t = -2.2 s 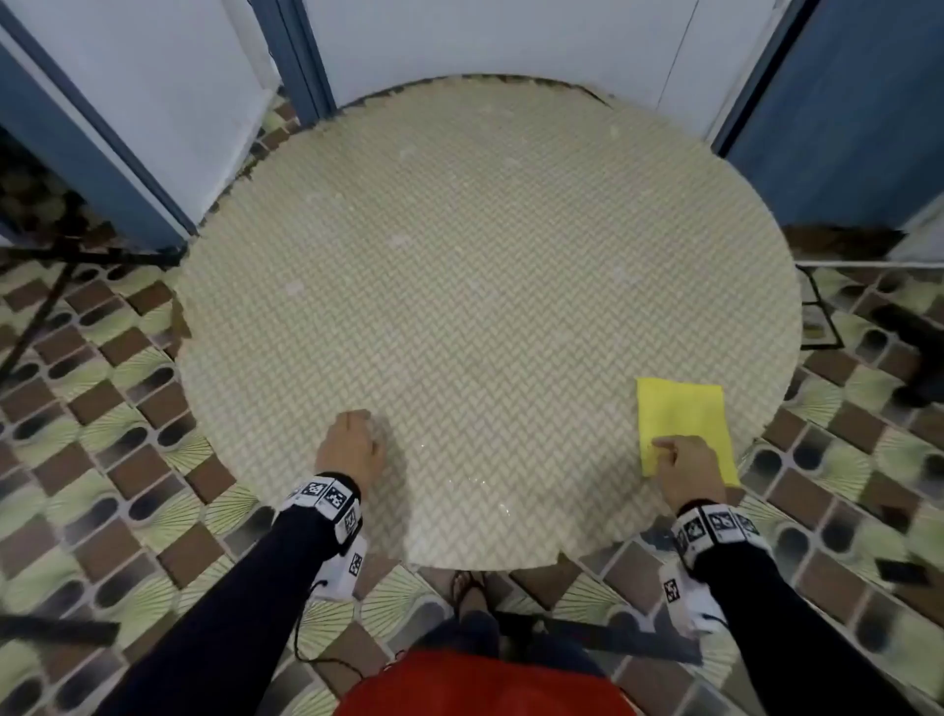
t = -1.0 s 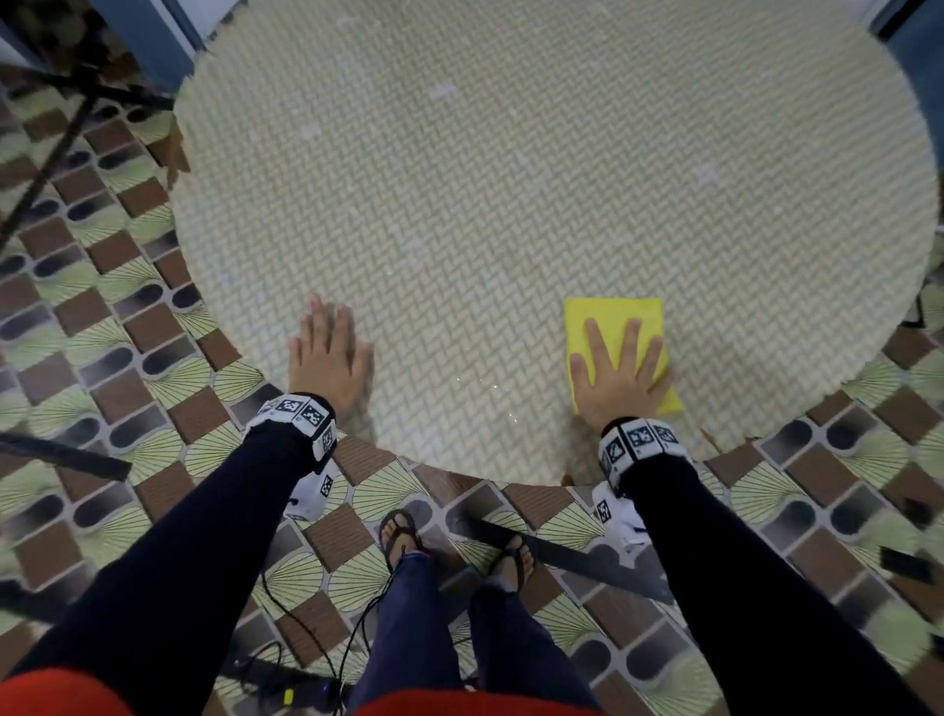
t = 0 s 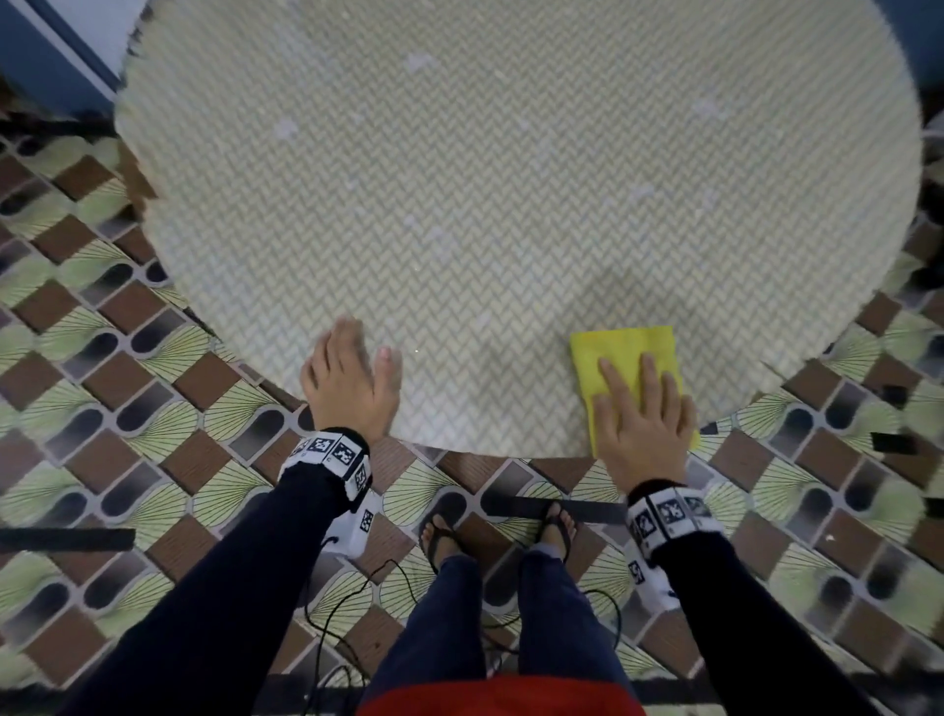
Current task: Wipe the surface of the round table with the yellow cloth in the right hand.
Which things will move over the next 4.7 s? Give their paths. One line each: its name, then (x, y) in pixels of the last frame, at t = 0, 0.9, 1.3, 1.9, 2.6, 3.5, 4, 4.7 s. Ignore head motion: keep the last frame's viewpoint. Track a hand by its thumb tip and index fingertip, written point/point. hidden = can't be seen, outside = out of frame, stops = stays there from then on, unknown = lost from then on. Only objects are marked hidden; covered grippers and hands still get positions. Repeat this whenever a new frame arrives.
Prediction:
yellow cloth: (631, 390) (578, 318) (528, 415) (517, 311) (464, 330) (428, 295) (459, 296) (400, 277)
left hand: (387, 348)/(358, 324) (372, 360)/(340, 328) (372, 358)/(341, 327) (356, 353)/(327, 323) (306, 324)/(276, 299) (292, 328)/(245, 303) (264, 333)/(210, 334) (229, 332)/(193, 327)
right hand: (601, 398)/(607, 363) (540, 321)/(560, 287) (496, 425)/(508, 381) (467, 321)/(482, 284) (435, 354)/(424, 317) (406, 325)/(391, 294) (445, 326)/(422, 297) (372, 302)/(363, 268)

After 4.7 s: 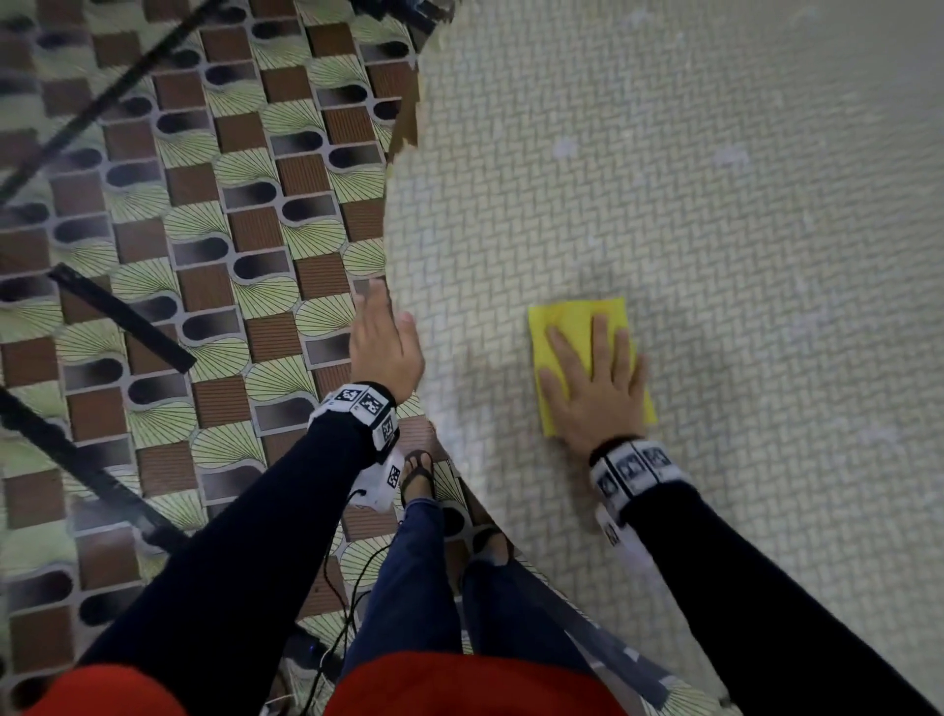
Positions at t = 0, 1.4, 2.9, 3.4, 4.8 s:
yellow cloth: (587, 366) (500, 263) (492, 276) (548, 227) (513, 149)
left hand: (403, 313)/(375, 284) (410, 258)/(392, 222) (407, 257)/(388, 218) (400, 195)/(390, 167) (434, 94)/(432, 70)
right hand: (546, 372)/(556, 331) (462, 266)/(475, 231) (458, 290)/(461, 248) (507, 221)/(531, 189) (484, 136)/(510, 112)

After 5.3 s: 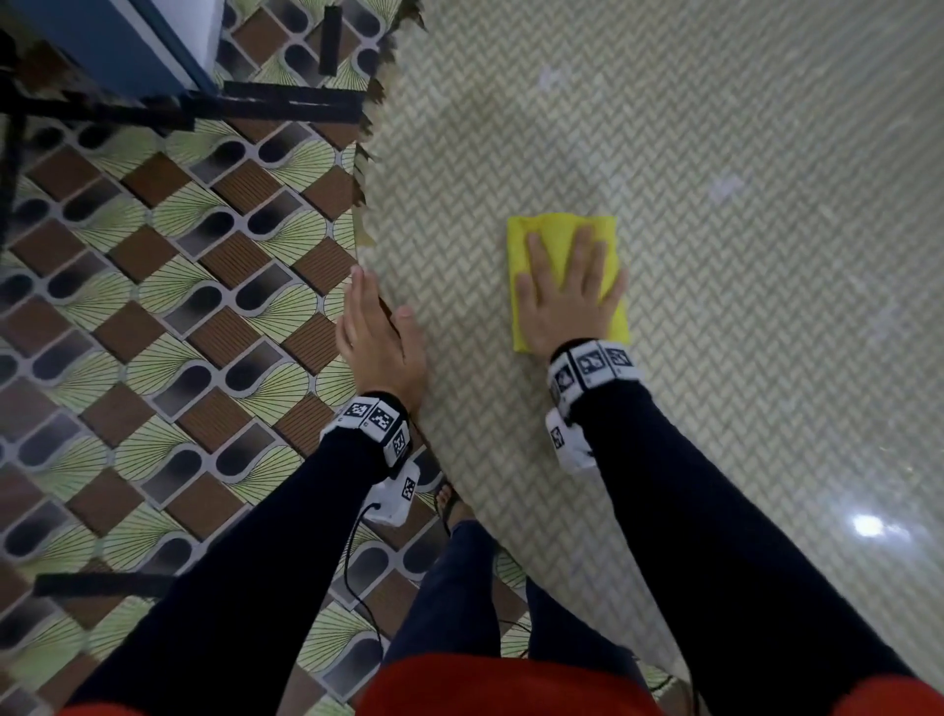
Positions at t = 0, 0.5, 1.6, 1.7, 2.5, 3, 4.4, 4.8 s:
yellow cloth: (566, 282) (599, 333) (547, 375) (546, 379) (657, 385) (633, 470) (524, 327) (595, 299)
left hand: (403, 308)/(369, 273) (401, 304)/(370, 274) (400, 306)/(368, 274) (399, 306)/(367, 273) (409, 308)/(369, 279) (409, 308)/(371, 278) (393, 237)/(377, 200) (398, 242)/(379, 197)
right hand: (524, 278)/(539, 239) (556, 340)/(571, 300) (518, 436)/(502, 390) (523, 395)/(504, 362) (637, 383)/(634, 338) (617, 481)/(599, 428) (488, 321)/(507, 280) (565, 278)/(602, 256)

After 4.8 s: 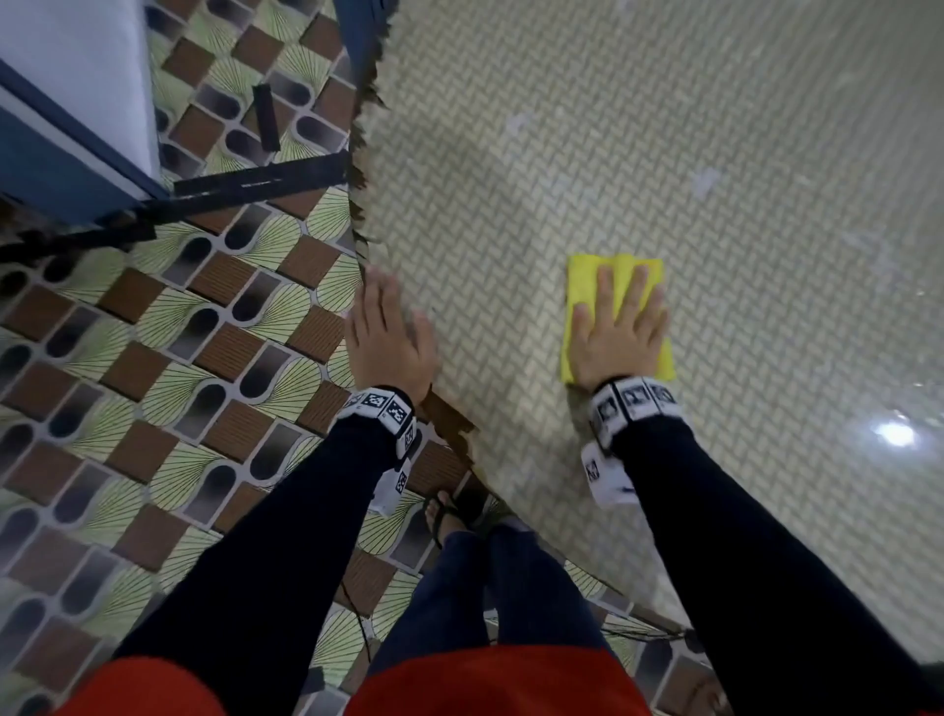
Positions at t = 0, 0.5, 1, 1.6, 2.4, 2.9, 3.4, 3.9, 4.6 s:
yellow cloth: (617, 319) (641, 357) (612, 390) (592, 400) (619, 296) (550, 309) (474, 261) (544, 197) (553, 194)
left hand: (417, 315)/(386, 277) (419, 315)/(387, 279) (417, 314)/(388, 278) (420, 314)/(389, 276) (396, 278)/(366, 246) (392, 181)/(375, 148) (395, 171)/(378, 138) (399, 177)/(380, 139) (387, 130)/(370, 94)
right hand: (584, 307)/(610, 276) (607, 349)/(620, 313) (584, 392)/(579, 350) (565, 407)/(558, 367) (588, 283)/(603, 252) (524, 304)/(533, 272) (445, 260)/(453, 231) (511, 185)/(527, 154) (525, 183)/(537, 155)

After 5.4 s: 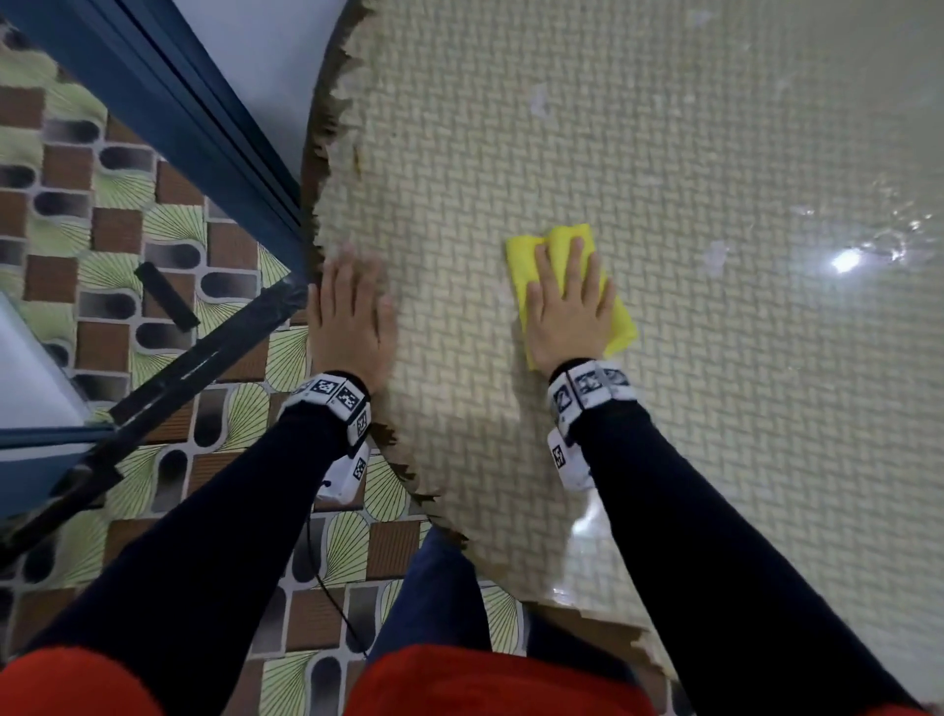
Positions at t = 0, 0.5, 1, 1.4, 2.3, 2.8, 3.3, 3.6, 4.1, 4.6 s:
yellow cloth: (565, 292) (623, 334) (582, 380) (507, 332) (593, 308) (578, 398) (522, 463) (566, 323) (532, 346) (478, 354)
left hand: (380, 299)/(368, 259) (379, 298)/(360, 259) (380, 299)/(362, 261) (383, 302)/(364, 264) (383, 302)/(364, 262) (379, 299)/(362, 258) (381, 296)/(362, 256) (380, 295)/(362, 255) (365, 276)/(360, 248) (356, 168)/(351, 141)
right hand: (534, 287)/(545, 251) (590, 321)/(611, 286) (556, 378)/(560, 336) (475, 347)/(476, 306) (565, 304)/(580, 267) (554, 411)/(544, 371) (516, 493)/(484, 458) (539, 332)/(537, 289) (511, 366)/(496, 325) (461, 374)/(446, 338)

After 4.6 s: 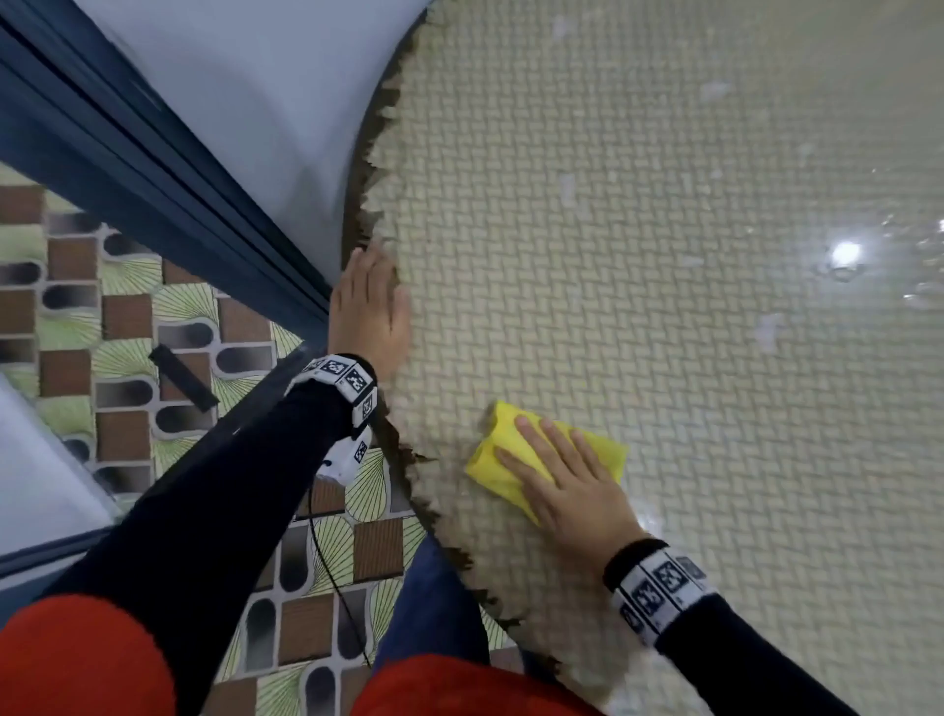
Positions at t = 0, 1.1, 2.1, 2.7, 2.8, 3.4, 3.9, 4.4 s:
yellow cloth: (541, 461) (510, 313) (540, 249) (535, 227) (521, 209) (559, 249) (582, 338) (549, 388)
left hand: (398, 286)/(387, 255) (389, 264)/(379, 233) (381, 261)/(372, 228) (380, 262)/(377, 234) (381, 263)/(376, 234) (380, 260)/(376, 236) (384, 262)/(378, 238) (398, 266)/(380, 231)
right hand: (527, 484)/(505, 445) (481, 320)/(485, 285) (511, 250)/(517, 213) (508, 228)/(514, 192) (492, 207)/(499, 172) (530, 244)/(544, 209) (553, 343)/(559, 303) (530, 412)/(520, 369)

